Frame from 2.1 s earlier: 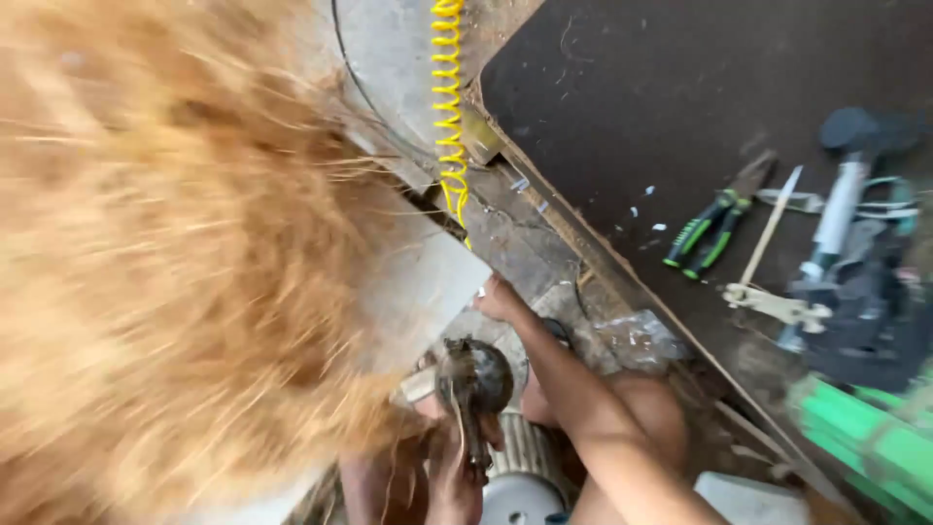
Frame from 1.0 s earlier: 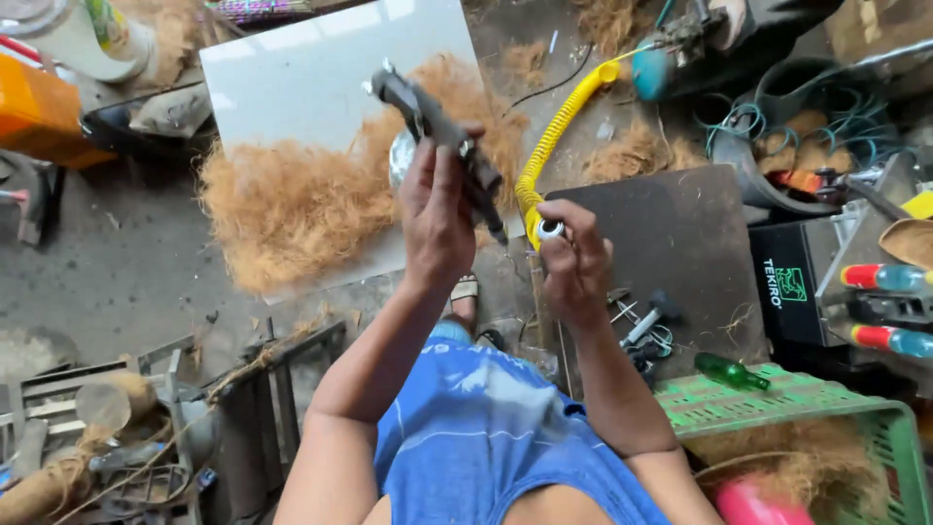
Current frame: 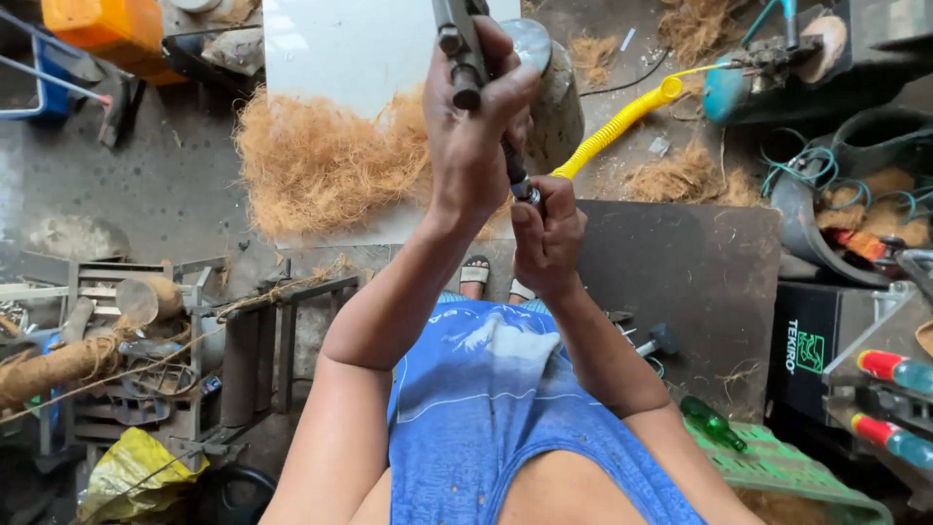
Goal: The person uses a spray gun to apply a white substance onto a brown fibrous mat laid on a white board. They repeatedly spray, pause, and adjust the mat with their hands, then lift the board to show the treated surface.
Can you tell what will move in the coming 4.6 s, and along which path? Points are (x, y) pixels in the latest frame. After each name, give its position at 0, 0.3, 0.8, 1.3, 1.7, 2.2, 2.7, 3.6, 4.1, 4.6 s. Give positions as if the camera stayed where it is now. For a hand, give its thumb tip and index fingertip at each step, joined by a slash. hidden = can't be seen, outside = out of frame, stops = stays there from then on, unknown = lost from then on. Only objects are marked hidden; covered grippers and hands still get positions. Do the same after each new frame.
metal spray gun with canister: (510, 85) (554, 95) (571, 123) (594, 160) (599, 205) (546, 233) (529, 242) (522, 230) (543, 194) (476, 258)
yellow coiled air hose: (609, 131) (644, 118) (666, 102) (638, 110) (597, 125) (536, 144) (514, 153) (508, 151) (515, 153) (477, 175)
left hand: (527, 83)/(508, 69) (569, 97)/(553, 91) (664, 181)/(626, 129) (551, 161)/(542, 155) (561, 204)/(563, 200) (526, 247)/(520, 241) (402, 315)/(400, 315) (395, 319)/(385, 309) (381, 315)/(376, 311) (373, 314)/(367, 310)
right hand: (516, 209)/(520, 198) (560, 217)/(536, 212) (597, 184)/(590, 154) (604, 194)/(609, 202) (597, 223)/(624, 203) (552, 226)/(563, 228) (522, 236)/(544, 247) (509, 221)/(530, 232) (537, 171)/(560, 191) (471, 245)/(485, 257)

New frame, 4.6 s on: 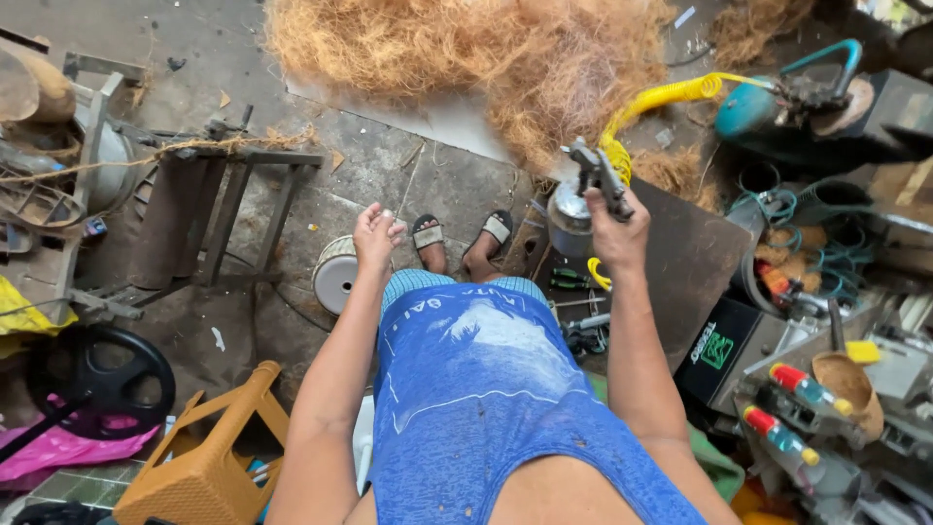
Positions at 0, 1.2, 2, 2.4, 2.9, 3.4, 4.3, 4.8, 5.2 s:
metal spray gun with canister: (586, 197) (569, 167) (391, 109) (414, 120) (366, 97) (329, 81) (394, 95) (329, 65) (336, 54)
yellow coiled air hose: (634, 106) (641, 93) (603, 78) (604, 58) (420, 112) (381, 111) (395, 136) (379, 117) (389, 111)
left hand: (389, 213)/(378, 205) (378, 213)/(372, 207) (315, 229)/(310, 222) (163, 19)/outside outside outside outside outside outside
right hand: (590, 181)/(593, 199) (568, 140)/(576, 165) (372, 83)/(397, 99) (409, 119)/(425, 135) (348, 99)/(361, 102) (307, 77)/(324, 99) (388, 84)/(397, 117) (315, 62)/(325, 89) (312, 52)/(333, 53)

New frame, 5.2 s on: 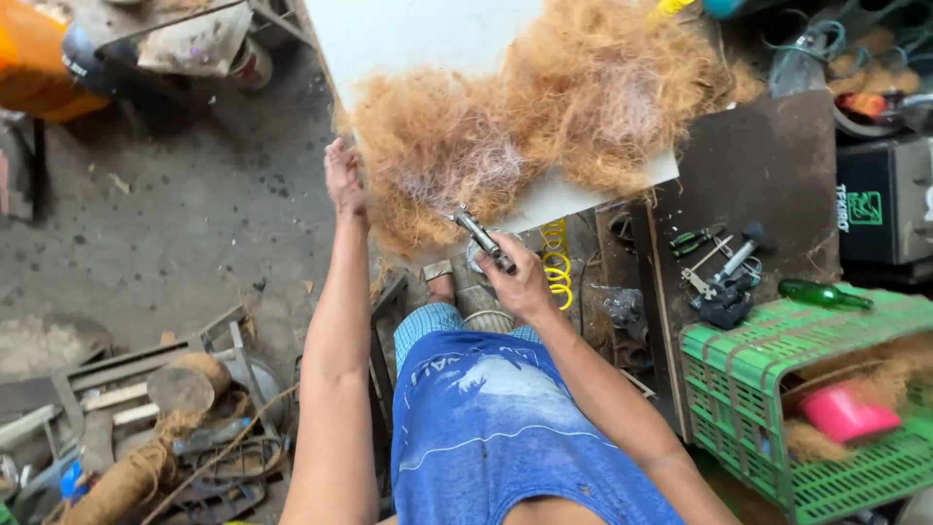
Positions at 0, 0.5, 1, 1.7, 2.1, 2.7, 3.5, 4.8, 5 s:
metal spray gun with canister: (485, 245) (479, 237) (465, 214) (515, 253) (499, 291) (533, 262) (603, 202) (764, 155) (764, 128)
yellow coiled air hose: (555, 260) (540, 253) (539, 257) (547, 235) (563, 271) (572, 249) (603, 288) (751, 59) (743, 60)
left hand: (330, 149)/(339, 139) (321, 139)/(325, 133) (316, 118)/(363, 106) (325, 215)/(347, 212) (349, 220)/(375, 214) (342, 213)/(371, 207) (337, 210)/(364, 206) (584, 184)/(585, 172) (588, 182)/(584, 173)
right hand: (473, 258)/(479, 244) (465, 247)/(469, 239) (457, 223)/(472, 233) (510, 252)/(514, 246) (486, 304)/(488, 294) (511, 269)/(521, 276) (602, 189)/(607, 208) (766, 164)/(768, 161) (762, 133)/(778, 135)

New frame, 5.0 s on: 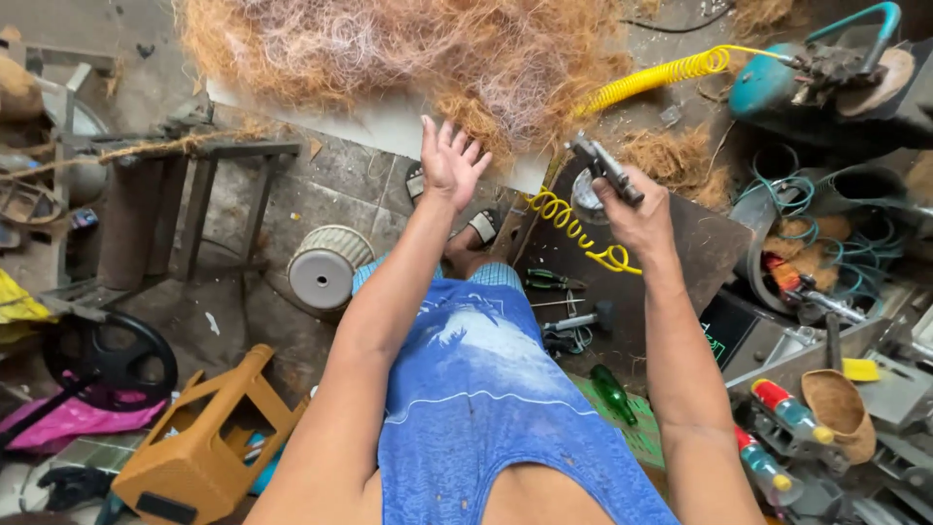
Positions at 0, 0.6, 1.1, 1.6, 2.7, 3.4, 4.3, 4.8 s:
metal spray gun with canister: (599, 178) (634, 84) (568, 75) (537, 98) (602, 178) (544, 196) (635, 133) (668, 101)
yellow coiled air hose: (620, 90) (603, 79) (635, 48) (607, 49) (632, 70) (620, 105) outside outside
left hand: (418, 116)/(449, 120) (414, 108)/(442, 115) (413, 105)/(440, 107) (405, 100)/(436, 101) (431, 129)/(457, 138) (406, 144)/(443, 137) outside outside
right hand: (593, 182)/(608, 194) (637, 63)/(651, 90) (557, 73)/(583, 91) (525, 103)/(553, 110) (599, 176)/(604, 190) (532, 203)/(541, 200) (645, 138)/(635, 134) (677, 97)/(667, 109)

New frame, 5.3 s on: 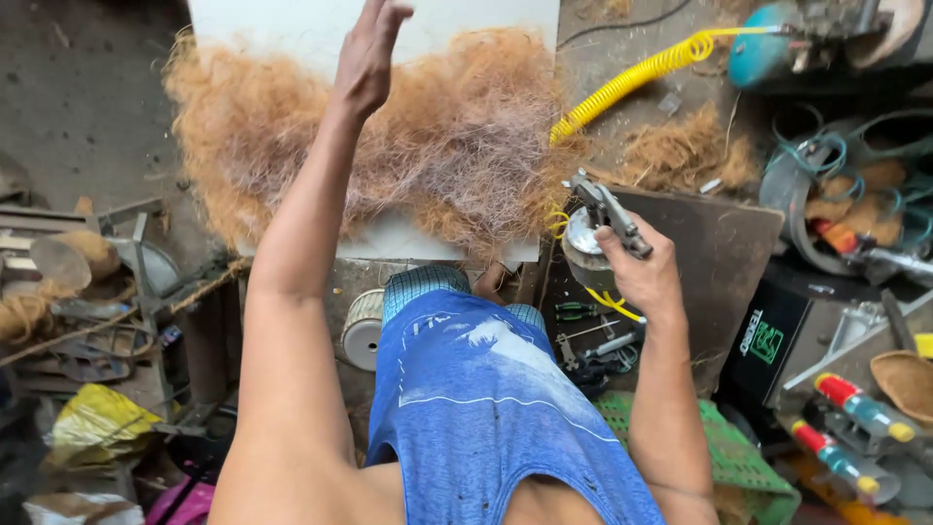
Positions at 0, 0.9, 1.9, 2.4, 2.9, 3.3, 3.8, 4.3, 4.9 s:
metal spray gun with canister: (598, 229) (457, 233) (351, 238) (281, 210) (251, 260) (274, 288) (390, 325) (566, 367) (635, 363)
yellow coiled air hose: (605, 98) (568, 71) (501, 64) (455, 73) (434, 84) (478, 125) (563, 202) (566, 265) (580, 229)
left hand: (393, 11)/outside (415, 55)/(432, 65) (152, 52)/(212, 57) (134, 61)/(212, 62) (131, 145)/(155, 135) (144, 211)/(199, 189) (192, 282)/(203, 254) (387, 342)/(434, 307) (473, 313)/(512, 302)
right hand: (599, 229)/(600, 214) (461, 223)/(469, 230) (344, 235)/(371, 239) (272, 202)/(322, 217) (251, 261)/(262, 264) (273, 294)/(279, 294) (382, 330)/(401, 319) (568, 362)/(578, 354) (663, 365)/(667, 369)

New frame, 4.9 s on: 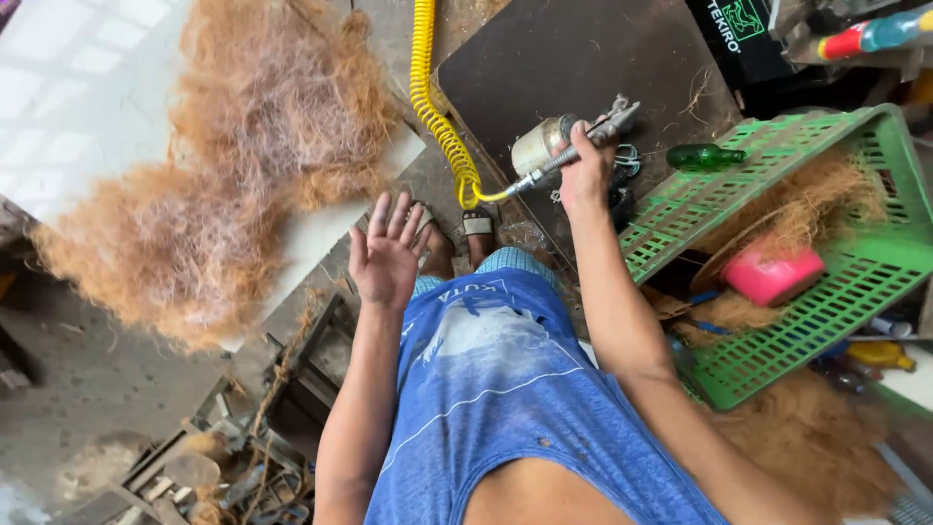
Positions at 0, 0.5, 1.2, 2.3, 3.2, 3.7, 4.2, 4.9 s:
metal spray gun with canister: (561, 146) (521, 103) (514, 92) (496, 97) stops
yellow coiled air hose: (423, 95) (403, 27) (416, 39) (416, 67) outside stops
left hand: (349, 227)/(387, 194) (360, 191)/(374, 166) (405, 183)/(406, 165) (413, 188)/(412, 173) (355, 85)/(381, 48) (405, 16)/outside (319, 111)/(308, 20) (315, 246)/(272, 235)
right hand: (584, 122)/(600, 123) (577, 73)/(564, 87) (529, 62)/(522, 85) (501, 70)/(499, 96) (387, 24)/outside outside (357, 9)/outside (325, 1)/(285, 66)

